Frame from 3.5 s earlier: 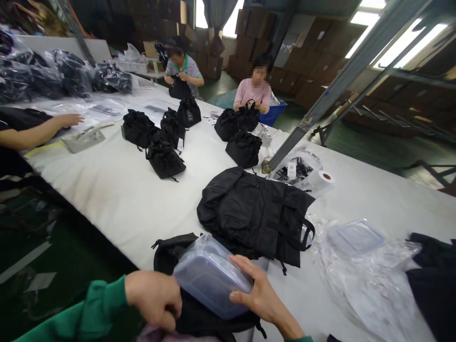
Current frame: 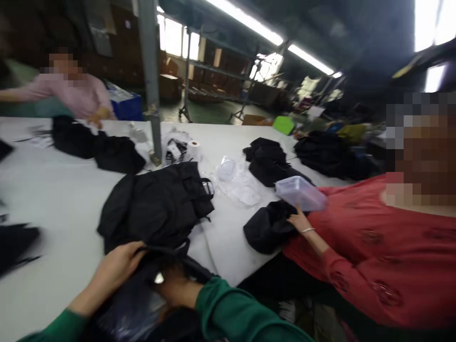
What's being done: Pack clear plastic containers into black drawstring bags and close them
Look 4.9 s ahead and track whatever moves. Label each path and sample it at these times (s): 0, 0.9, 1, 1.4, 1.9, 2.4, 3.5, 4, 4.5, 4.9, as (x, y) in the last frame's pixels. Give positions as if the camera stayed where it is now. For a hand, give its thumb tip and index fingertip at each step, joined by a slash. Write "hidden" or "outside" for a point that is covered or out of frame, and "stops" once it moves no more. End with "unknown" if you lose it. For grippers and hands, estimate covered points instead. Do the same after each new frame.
clear plastic container in plastic wrap: (137, 306) (164, 286) (166, 290) (164, 279) (161, 278) (144, 271) (144, 271) hidden hidden hidden
black drawstring bag: (153, 299) (165, 304) (168, 304) (169, 297) (172, 293) (170, 291) (166, 283) (163, 278) (161, 274) (159, 278)
left hand: (139, 254)/(143, 254) (170, 315)/(185, 278) (174, 314)/(188, 282) (168, 310)/(186, 271) (166, 309)/(184, 271) (118, 285)/(116, 253) (160, 258)/(155, 269) (160, 261)/(152, 273) (143, 256)/(146, 268) outside
right hand: (156, 314)/(151, 285) (205, 285)/(201, 288) (206, 282)/(204, 287) (205, 275)/(202, 280) (209, 280)/(201, 280) (208, 283)/(186, 292) (173, 274)/(167, 280) (170, 263)/(165, 268) (178, 252)/(178, 252) (197, 230)/(196, 227)

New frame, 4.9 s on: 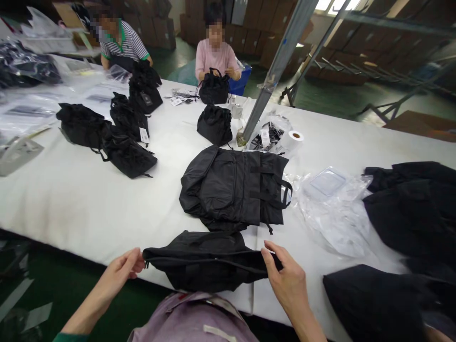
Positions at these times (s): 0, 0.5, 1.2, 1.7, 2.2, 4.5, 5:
black drawstring bag: (210, 263) (211, 263) (202, 265) (185, 257) (188, 264) (189, 253) (189, 251)
left hand: (142, 246)/(145, 255) (152, 260)/(153, 251) (149, 243)/(154, 238) (118, 227)/(112, 232) (108, 219)/(112, 219) (129, 200)/(134, 203) (128, 201)/(133, 204)
right hand: (266, 251)/(265, 244) (271, 250)/(267, 244) (263, 270)/(255, 289) (281, 279)/(280, 270) (295, 282)/(296, 274) unknown

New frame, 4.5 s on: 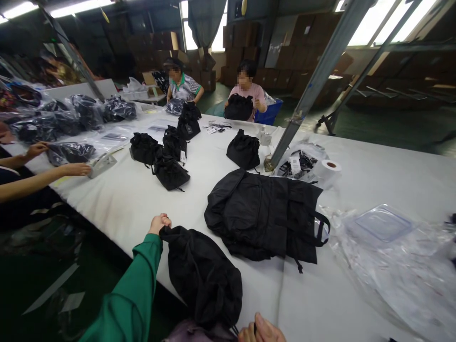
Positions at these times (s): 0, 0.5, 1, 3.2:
black drawstring bag: (204, 276) (205, 274) (209, 274) (229, 153)
left hand: (164, 207)/(167, 211) (163, 208)/(167, 211) (178, 248)/(187, 222) (225, 211)/(224, 212)

